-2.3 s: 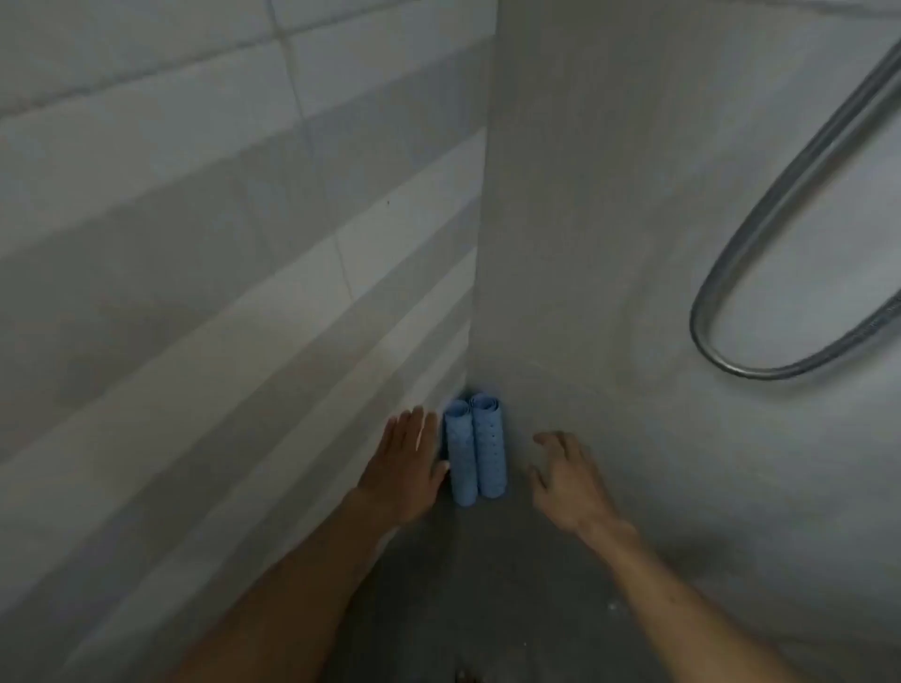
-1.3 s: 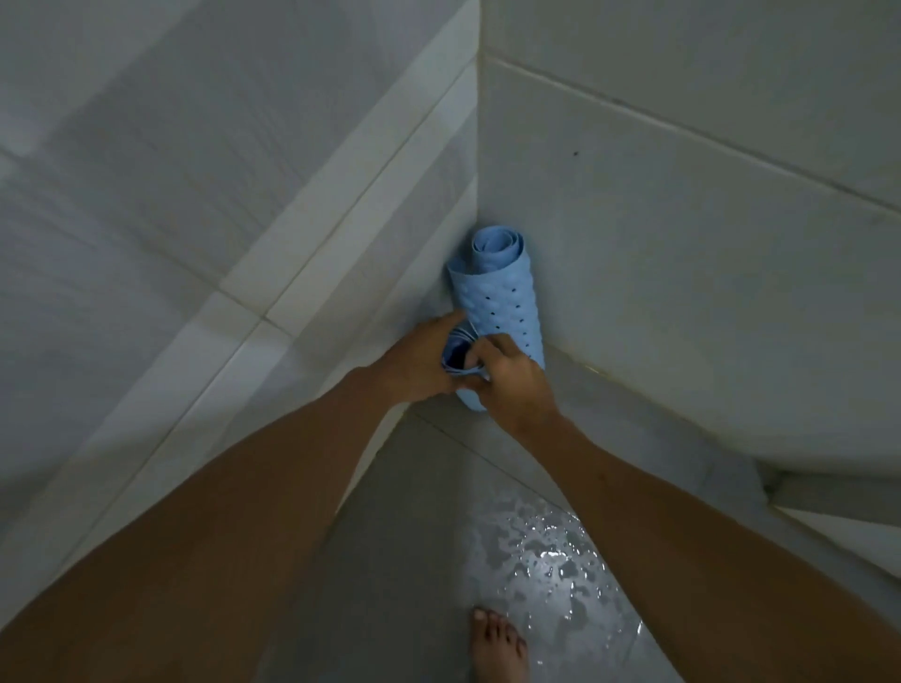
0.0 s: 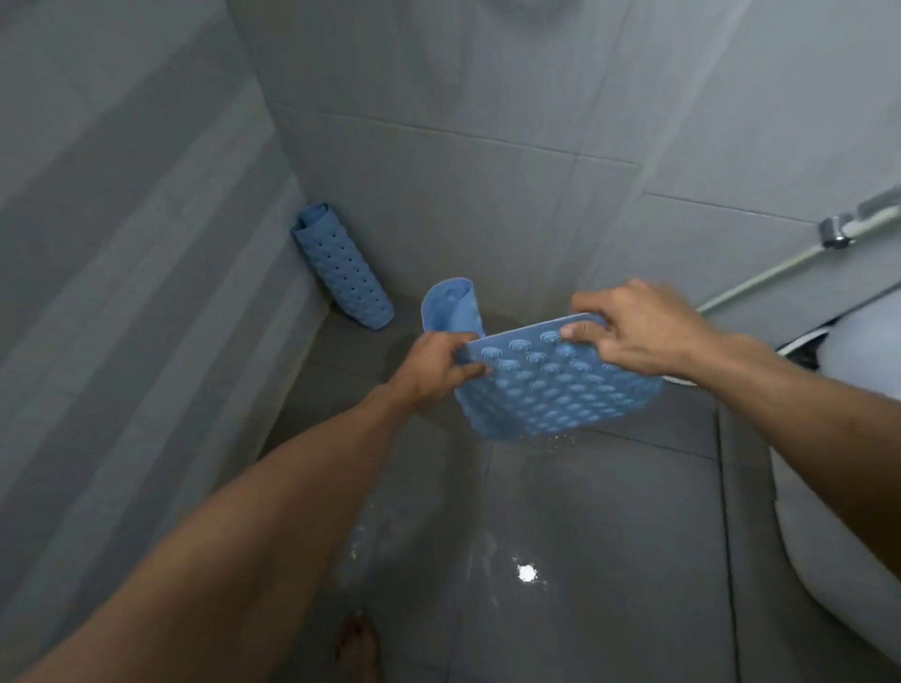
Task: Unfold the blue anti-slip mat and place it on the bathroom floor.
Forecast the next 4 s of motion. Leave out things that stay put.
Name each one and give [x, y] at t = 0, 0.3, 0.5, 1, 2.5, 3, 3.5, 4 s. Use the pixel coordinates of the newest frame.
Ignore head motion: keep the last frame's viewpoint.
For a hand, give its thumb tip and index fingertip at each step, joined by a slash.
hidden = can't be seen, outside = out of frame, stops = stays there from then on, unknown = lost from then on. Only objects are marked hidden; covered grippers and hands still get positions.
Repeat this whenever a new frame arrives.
blue anti-slip mat: [524, 383] [691, 395] [741, 397] [554, 505] [501, 455] [503, 452] [504, 452] [497, 449]
left hand: [490, 373]/[477, 364] [505, 411]/[487, 412] [496, 456]/[480, 460] [382, 470]/[379, 462] [459, 425]/[452, 403] [459, 425]/[452, 404] [456, 431]/[445, 406] [453, 431]/[444, 408]
right hand: [560, 323]/[589, 325] [790, 239]/[834, 250] outside [721, 505]/[732, 516] [543, 463]/[561, 447] [545, 460]/[561, 443] [526, 450]/[542, 432] [501, 442]/[519, 425]

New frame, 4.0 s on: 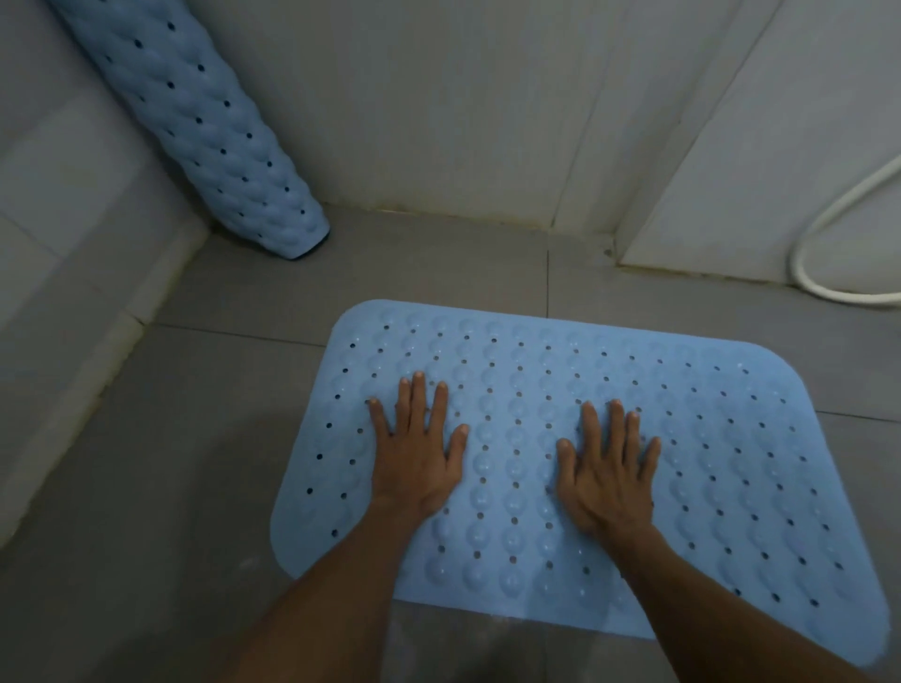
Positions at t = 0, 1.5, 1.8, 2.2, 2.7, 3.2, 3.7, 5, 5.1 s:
left hand: [460, 430]/[436, 386] [445, 340]/[421, 305] [441, 343]/[420, 311] [440, 345]/[422, 312] [469, 342]/[433, 311] [662, 358]/[627, 320] [665, 363]/[620, 324] [541, 455]/[511, 416] [541, 453]/[510, 412]
right hand: [567, 443]/[596, 403] [477, 340]/[506, 315] [478, 341]/[505, 317] [480, 339]/[505, 315] [539, 341]/[543, 320] [708, 366]/[713, 343] [711, 365]/[719, 341] [587, 466]/[599, 434] [585, 466]/[602, 433]

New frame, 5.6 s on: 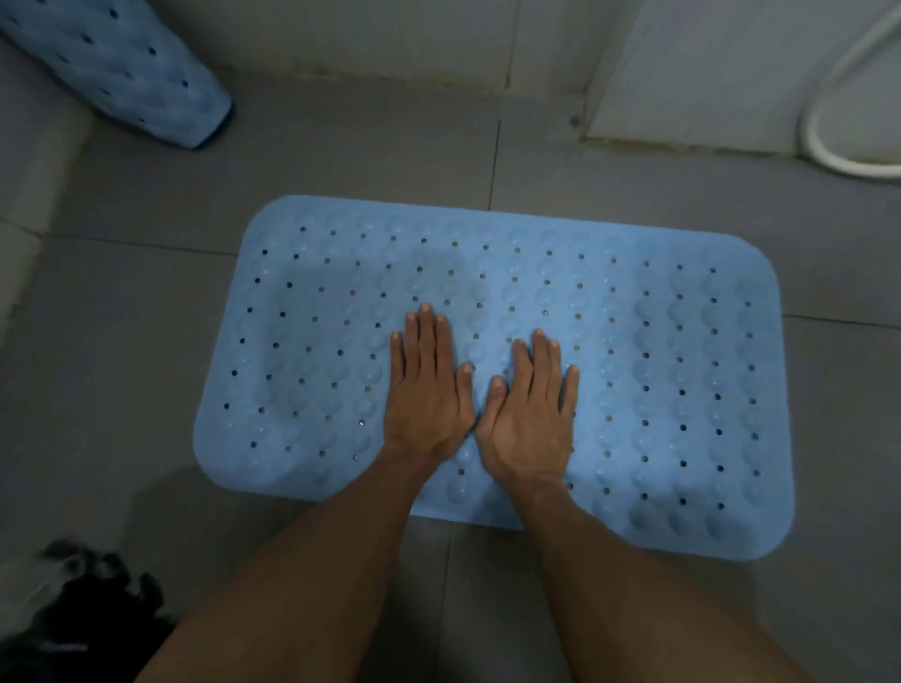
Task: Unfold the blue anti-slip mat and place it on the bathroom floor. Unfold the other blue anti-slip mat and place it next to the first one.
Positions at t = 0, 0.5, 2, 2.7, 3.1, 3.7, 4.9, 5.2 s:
blue anti-slip mat: [106, 54] [106, 54] outside [229, 21] outside [35, 4] [479, 594] [486, 585]
left hand: [462, 366]/[435, 321] [439, 375]/[396, 313] outside outside unknown
right hand: [503, 376]/[527, 343] [524, 377]/[543, 324] outside outside unknown

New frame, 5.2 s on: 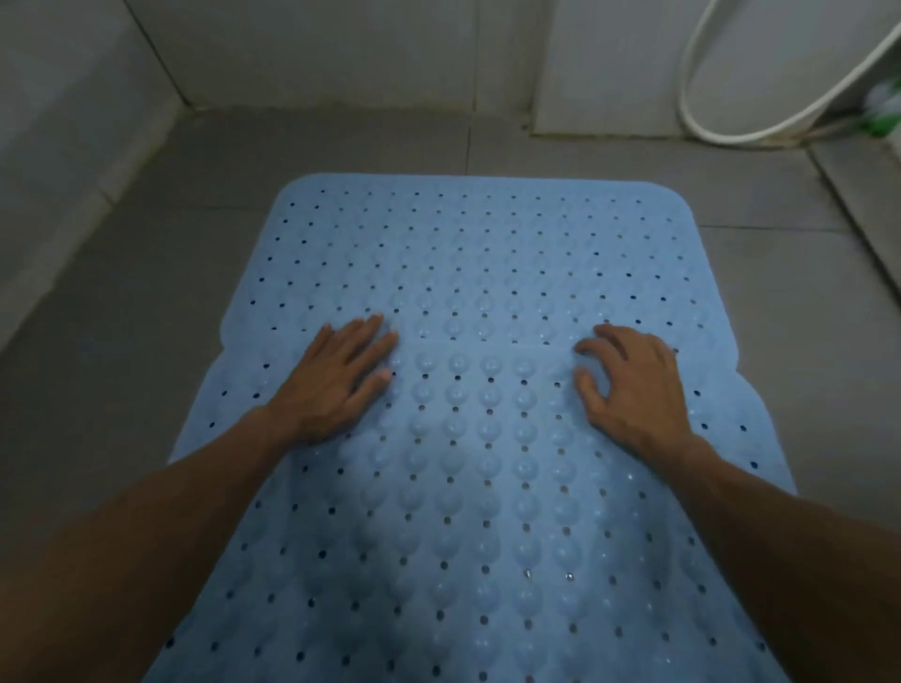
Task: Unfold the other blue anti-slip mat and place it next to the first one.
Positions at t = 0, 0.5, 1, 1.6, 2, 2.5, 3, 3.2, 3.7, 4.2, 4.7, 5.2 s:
blue anti-slip mat: [486, 500] [453, 554] [458, 543] [462, 541] [446, 540] [444, 559] [443, 552] [443, 550] [463, 553] stops
left hand: [383, 374]/[391, 331] [373, 429]/[376, 374] [367, 417]/[375, 367] [369, 415]/[374, 368] [369, 419]/[374, 371] [368, 427]/[373, 375] [365, 426]/[371, 377] [363, 426]/[371, 376] [334, 413]/[329, 358] [305, 411]/[294, 367] [311, 418]/[286, 369] [316, 417]/[294, 371]
right hand: [580, 370]/[585, 344] [553, 423]/[569, 371] [551, 416]/[570, 368] [549, 416]/[571, 368] [550, 425]/[572, 378] [552, 430]/[571, 383] [549, 429]/[568, 380] [548, 428]/[568, 378] [494, 418]/[525, 368] [350, 416]/[382, 372] [354, 412]/[391, 375] [356, 412]/[392, 377]

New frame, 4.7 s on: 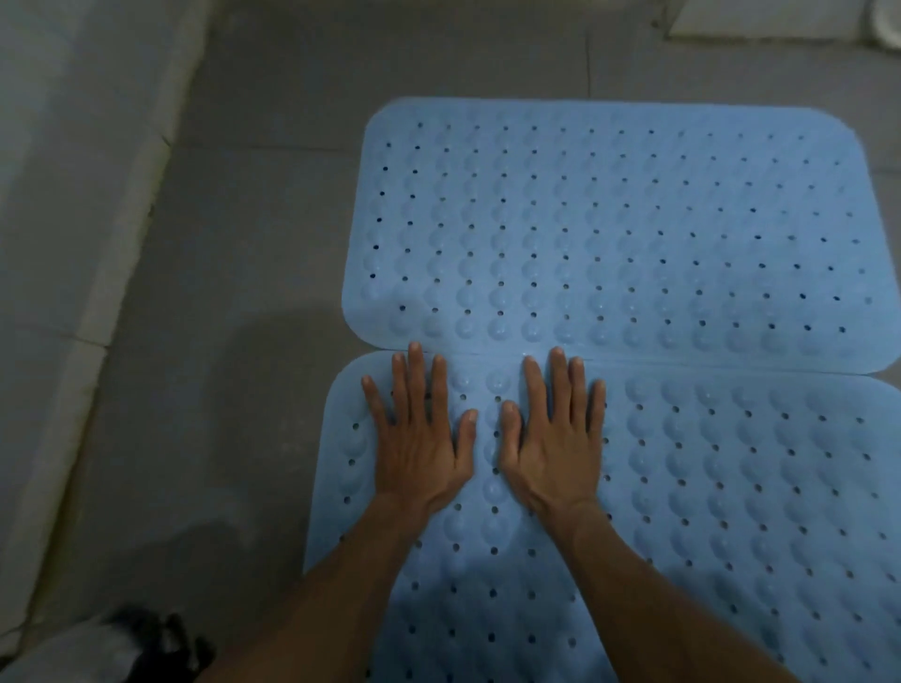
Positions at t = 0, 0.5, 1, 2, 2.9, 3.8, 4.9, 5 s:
left hand: [469, 412]/[431, 359] [470, 409]/[435, 358] [482, 416]/[443, 365] [766, 426]/[723, 369] [656, 519]/[626, 465] [615, 540]/[583, 478] [631, 582]/[576, 502] [728, 676]/[622, 544]
right hand: [513, 406]/[540, 362] [512, 404]/[539, 363] [566, 423]/[571, 377] [819, 426]/[833, 383] [805, 460]/[837, 416] [671, 525]/[702, 495] [739, 585]/[740, 513] [876, 656]/[852, 554]

